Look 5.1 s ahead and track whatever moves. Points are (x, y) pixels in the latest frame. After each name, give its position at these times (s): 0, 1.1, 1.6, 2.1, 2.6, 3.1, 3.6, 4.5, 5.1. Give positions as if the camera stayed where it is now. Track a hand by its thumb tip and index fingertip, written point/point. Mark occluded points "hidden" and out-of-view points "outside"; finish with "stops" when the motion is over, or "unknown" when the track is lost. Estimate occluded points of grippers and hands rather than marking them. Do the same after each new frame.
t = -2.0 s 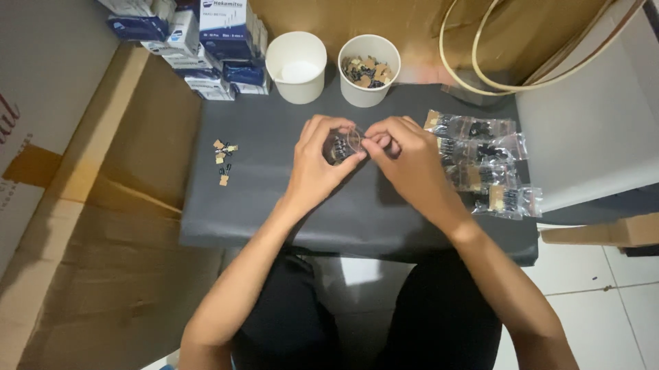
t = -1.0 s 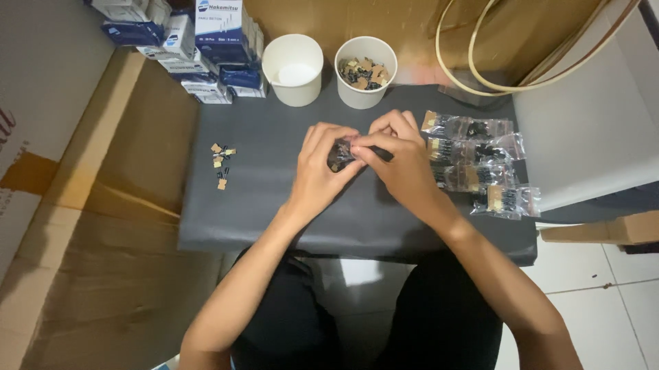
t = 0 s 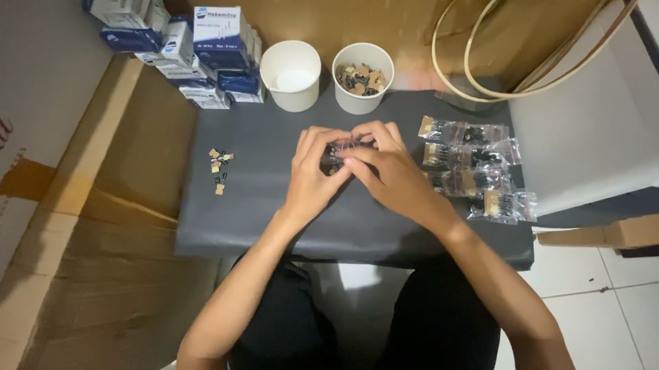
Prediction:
clear zip bag of small parts: (337, 154) (326, 143) (324, 141) (323, 141) (334, 144) (342, 152) (346, 152) (352, 158) (357, 158)
small black component with tan tape: hidden (335, 173) (344, 166) (354, 158) (364, 150) hidden hidden hidden hidden
left hand: (357, 159)/(349, 136) (349, 151)/(332, 125) (346, 150)/(329, 122) (346, 150)/(325, 123) (355, 156)/(341, 127) (363, 164)/(353, 135) (365, 165)/(357, 131) (367, 169)/(364, 138) (370, 175)/(371, 136)
right hand: (346, 162)/(342, 160) (353, 159)/(362, 172) (331, 189)/(331, 181) (361, 153)/(365, 149) (368, 146)/(370, 141) (356, 152)/(354, 149) (356, 149)/(356, 148) (352, 152)/(368, 139) (356, 162)/(360, 159)

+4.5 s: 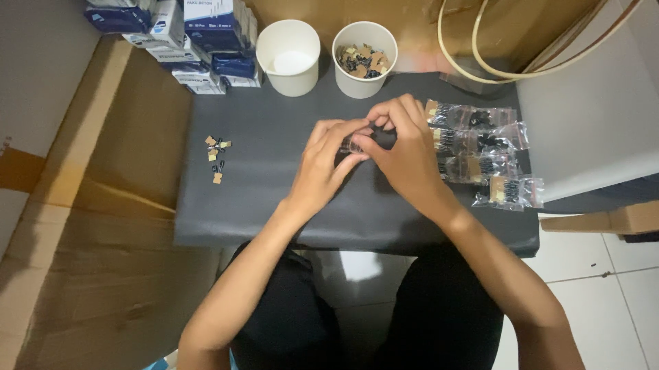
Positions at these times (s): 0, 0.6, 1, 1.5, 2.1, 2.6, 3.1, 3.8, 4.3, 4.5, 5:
left hand: (368, 155)/(365, 121) (371, 161)/(373, 119) (347, 130)/(337, 96) (333, 123)/(341, 131) (321, 121)/(338, 122) (320, 121)/(335, 120) (329, 122)/(337, 133) (350, 139)/(344, 120) (362, 164)/(359, 147) (356, 171)/(356, 153) (355, 159)/(353, 135)
right hand: (352, 136)/(370, 123) (357, 147)/(361, 144) (366, 132)/(365, 121) (349, 157)/(351, 133) (358, 142)/(358, 134) (366, 130)/(366, 123) (365, 134)/(366, 124) (366, 140)/(364, 133) (363, 151)/(358, 137) (365, 147)/(358, 137) (358, 155)/(356, 142)

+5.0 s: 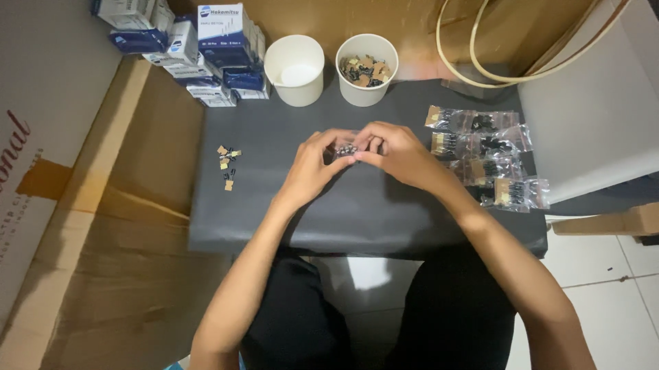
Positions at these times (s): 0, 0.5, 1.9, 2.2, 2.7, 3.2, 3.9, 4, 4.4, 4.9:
clear zip bag of small parts: (345, 150) (344, 143) (352, 137) (351, 145) (350, 153) (350, 154) (353, 152) (353, 155) (348, 154) (349, 151)
left hand: (357, 163)/(354, 141) (355, 158)/(349, 135) (349, 145)/(345, 136) (347, 146)/(350, 141) (344, 155)/(344, 153) (344, 158)/(344, 155) (347, 151)/(346, 149) (347, 149)/(346, 149) (346, 142)/(347, 141) (343, 139)/(343, 145)
right hand: (360, 159)/(357, 148) (355, 158)/(359, 147) (361, 148)/(359, 136) (361, 152)/(359, 143) (360, 159)/(357, 149) (360, 158)/(359, 151) (360, 148)/(357, 142) (356, 146)/(357, 139) (355, 140)/(355, 135) (357, 140)/(357, 137)

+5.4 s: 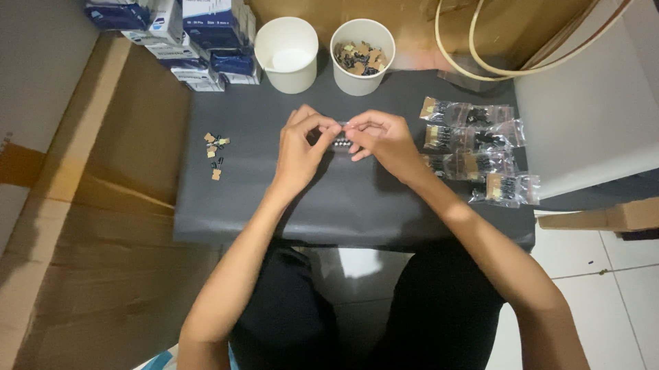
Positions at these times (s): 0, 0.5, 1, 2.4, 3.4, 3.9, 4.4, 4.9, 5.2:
clear zip bag of small parts: (342, 139) (343, 140) (345, 142) (348, 129) (453, 174) (444, 189) stops
left hand: (339, 128)/(338, 131) (343, 131)/(339, 131) (343, 132)/(341, 134) (348, 132)/(345, 123) (437, 176)/(447, 154) (436, 178)/(430, 161) (267, 140)/(267, 135) (190, 164)/(185, 156) (185, 155)/(189, 142)
right hand: (346, 134)/(346, 127) (349, 134)/(348, 129) (349, 133)/(348, 129) (363, 129)/(360, 128) (469, 174)/(472, 170) (457, 168)/(459, 159) (317, 160)/(322, 155) (216, 158)/(211, 148) (218, 155)/(212, 149)

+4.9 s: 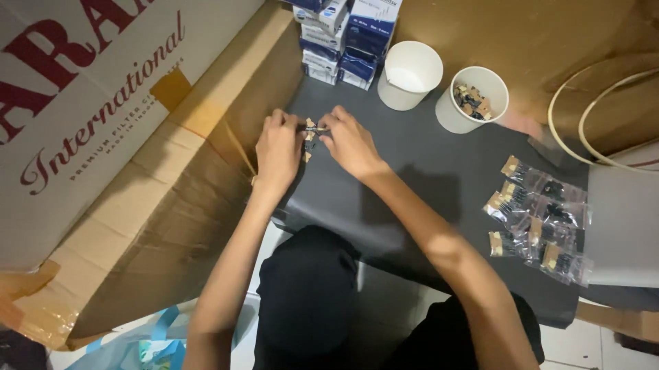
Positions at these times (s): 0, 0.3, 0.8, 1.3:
small black component with yellowish tape: (320, 129) (319, 129) (319, 130) (385, 146)
small black component with tan tape: (310, 122) (306, 120) (313, 117) (373, 134)
left hand: (303, 136)/(301, 127) (297, 125)/(304, 115) (302, 122)/(306, 124) (369, 144)/(369, 145)
right hand: (324, 139)/(323, 128) (324, 135)/(322, 129) (323, 130)/(321, 128) (383, 152)/(380, 150)

